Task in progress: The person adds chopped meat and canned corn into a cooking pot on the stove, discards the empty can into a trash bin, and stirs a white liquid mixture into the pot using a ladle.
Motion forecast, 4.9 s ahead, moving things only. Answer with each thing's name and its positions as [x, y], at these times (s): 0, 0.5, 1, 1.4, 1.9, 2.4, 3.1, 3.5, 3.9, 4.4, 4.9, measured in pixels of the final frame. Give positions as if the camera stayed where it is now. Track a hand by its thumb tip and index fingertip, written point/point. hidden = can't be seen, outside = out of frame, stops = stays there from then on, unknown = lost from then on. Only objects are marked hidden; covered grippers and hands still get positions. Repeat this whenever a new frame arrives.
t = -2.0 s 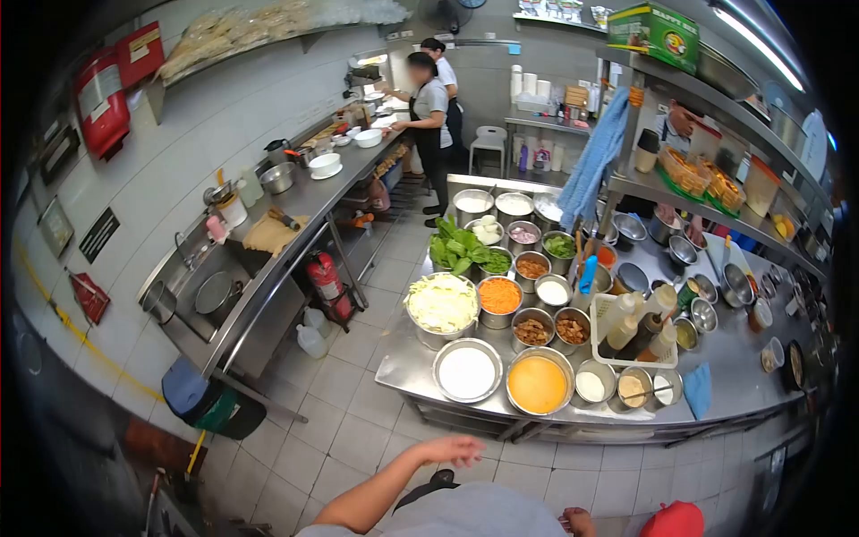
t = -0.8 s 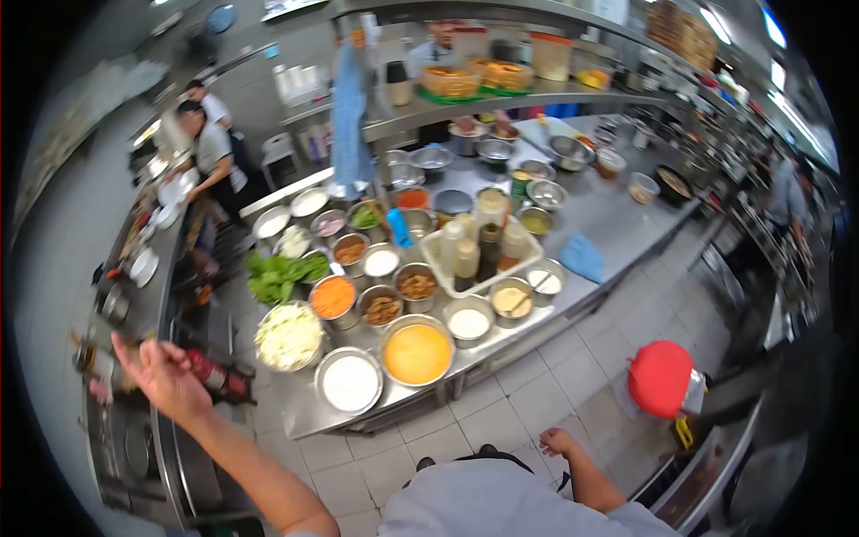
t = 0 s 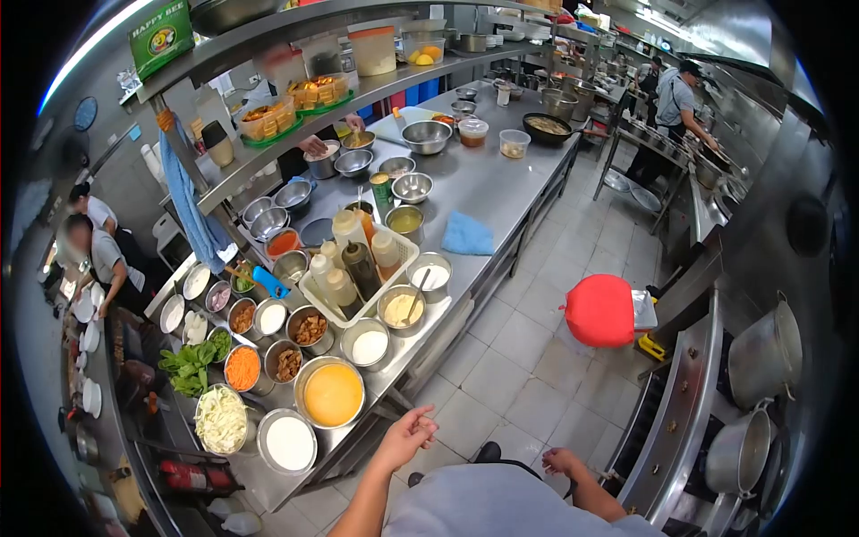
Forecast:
small empty steel bowl: [412, 187] [412, 187] [415, 183] [421, 182] [447, 172] stops
small steel meat bowl: [397, 168] [397, 168] [397, 168] [397, 168] [398, 166] [392, 163] [587, 211] [609, 499] outside outside hidden
left hand: [434, 426]/[434, 407] [519, 334]/[510, 317] [445, 189]/[431, 188] [436, 179]/[421, 181] [401, 175]/[402, 181] [399, 170]/[395, 169] [571, 216]/[574, 220] [609, 474]/[609, 473] outside outside unknown
right hand: [543, 456]/[542, 454] [586, 430]/[584, 429] [601, 416]/[599, 416] [599, 375]/[598, 374] [612, 367]/[611, 370] [618, 376]/[616, 378] [543, 522]/[540, 523] outside unknown

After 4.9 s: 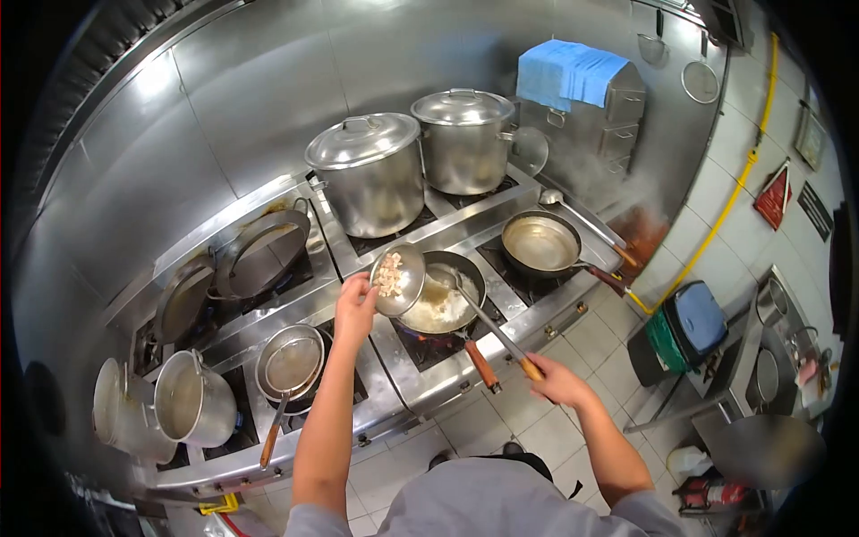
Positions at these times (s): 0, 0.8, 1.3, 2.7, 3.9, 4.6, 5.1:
small steel meat bowl: [397, 279] [441, 272] [390, 475] outside hidden hidden hidden
steel ladle with wooden handle: [494, 329] [528, 315] [517, 316] hidden hidden hidden hidden
left hand: [374, 284]/[370, 289] [427, 284]/[426, 278] [395, 497]/[400, 502] outside unknown
right hand: [531, 382]/[527, 356] [604, 355]/[590, 329] [581, 326]/[560, 321] outside unknown

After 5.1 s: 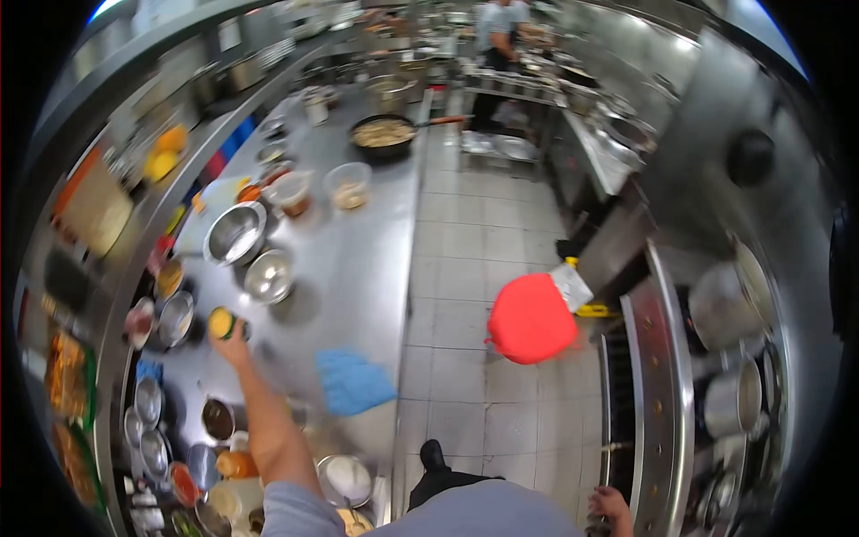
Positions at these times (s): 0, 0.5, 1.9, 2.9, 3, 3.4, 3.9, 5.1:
green corn can: [227, 325] [377, 307] hidden hidden hidden hidden hidden hidden
left hand: [239, 316]/[218, 315] [402, 313]/[360, 285] unknown
right hand: [594, 494]/[594, 488] outside unknown

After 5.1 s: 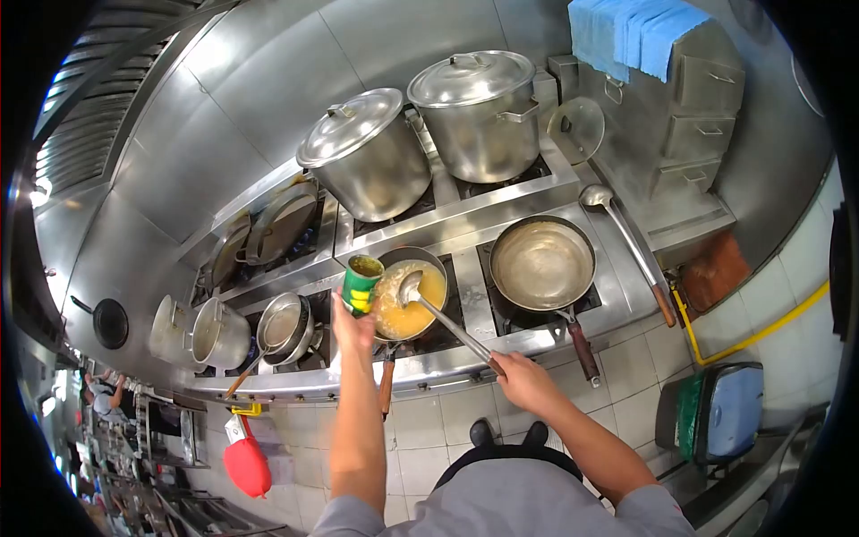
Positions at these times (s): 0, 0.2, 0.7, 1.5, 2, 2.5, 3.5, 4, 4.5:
green corn can: [361, 285] [413, 307] [664, 497] [688, 467] [723, 428] [725, 417] hidden hidden hidden
blue trash bin swing lid: [733, 409] [733, 409] [733, 409] [733, 409] [747, 406] [753, 407] [750, 405] [743, 404] [743, 404]
left hand: [336, 290]/[346, 281] [402, 307]/[421, 291] [580, 439]/[601, 438] [499, 454]/[497, 449] [527, 446]/[517, 437] [563, 439]/[551, 431] [554, 436]/[546, 429] [534, 467]/[528, 460] outside
right hand: [502, 377]/[499, 351] [511, 383]/[523, 342] [632, 489]/[711, 480] [688, 458]/[688, 460] [730, 418]/[720, 426] [727, 407]/[721, 419] [708, 417]/[711, 420] [659, 435]/[658, 441] [527, 453]/[530, 453]

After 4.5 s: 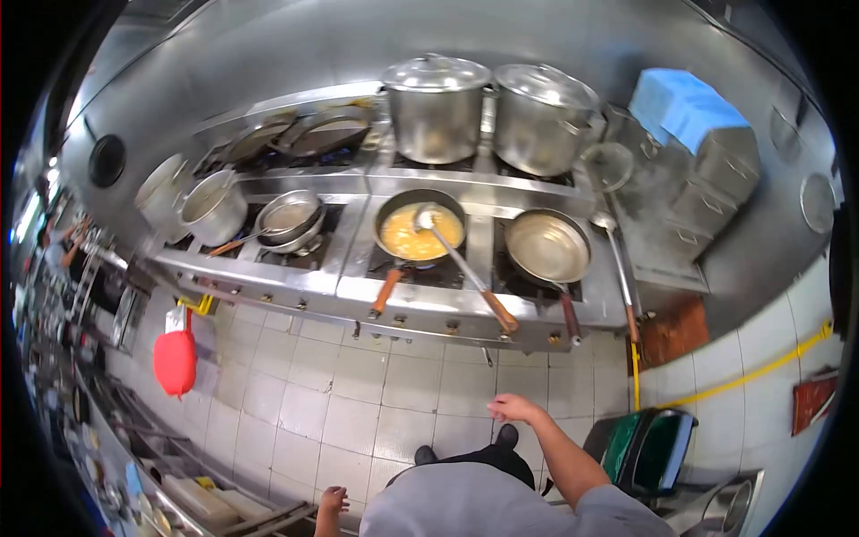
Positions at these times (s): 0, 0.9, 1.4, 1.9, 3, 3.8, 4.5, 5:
steel ladle with wooden handle: [464, 266] [452, 267] [429, 260] [439, 245] [429, 266] [459, 264] [425, 264] [445, 255]
left hand: [347, 484]/[345, 483] [364, 473]/[362, 474] [354, 456]/[351, 456] [337, 460]/[336, 461] [340, 464]/[339, 465] [334, 458]/[333, 459] [338, 464]/[336, 464] [341, 467]/[339, 468]
right hand: [489, 406]/[491, 409] [464, 297]/[463, 295] [444, 263]/[430, 273] [443, 279]/[442, 275] [446, 283]/[434, 287] [468, 295]/[471, 294] [439, 275]/[427, 284] [460, 295]/[462, 288]

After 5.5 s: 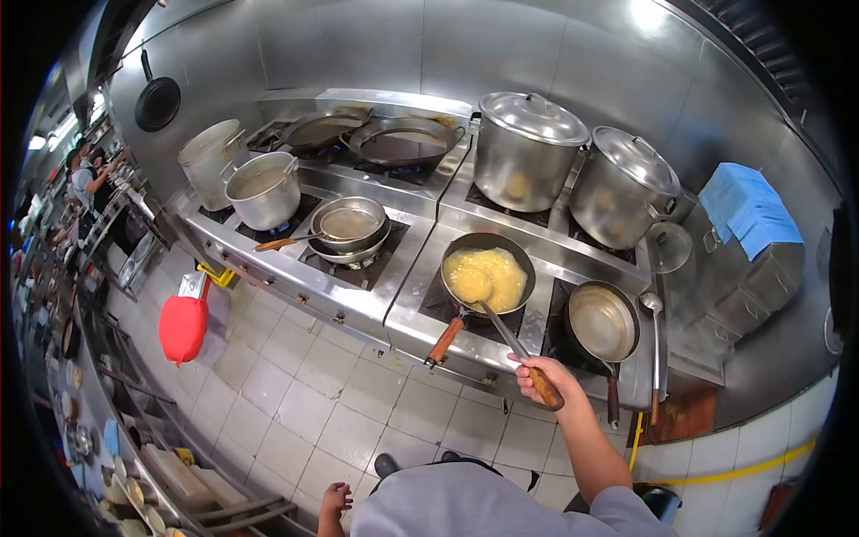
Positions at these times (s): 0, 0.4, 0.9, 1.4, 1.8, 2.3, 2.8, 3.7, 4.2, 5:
steel ladle with wooden handle: [509, 337] [517, 341] [531, 320] [519, 339] [515, 340] [529, 315] [516, 332] [541, 323] [521, 344] [511, 345]
left hand: [348, 482]/[345, 481] [349, 485]/[346, 484] [350, 486]/[347, 484] [353, 491]/[348, 489] [349, 488]/[345, 485] [347, 487]/[343, 485] [351, 492]/[346, 490] [351, 479]/[348, 478] [349, 492]/[346, 491] [354, 508]/[353, 507]
right hand: [524, 361]/[513, 358] [526, 378]/[522, 371] [537, 365]/[543, 354] [536, 358]/[525, 359] [521, 376]/[517, 371] [530, 360]/[531, 347] [534, 354]/[522, 353] [540, 384]/[549, 373] [516, 394]/[522, 396] [501, 389]/[508, 394]

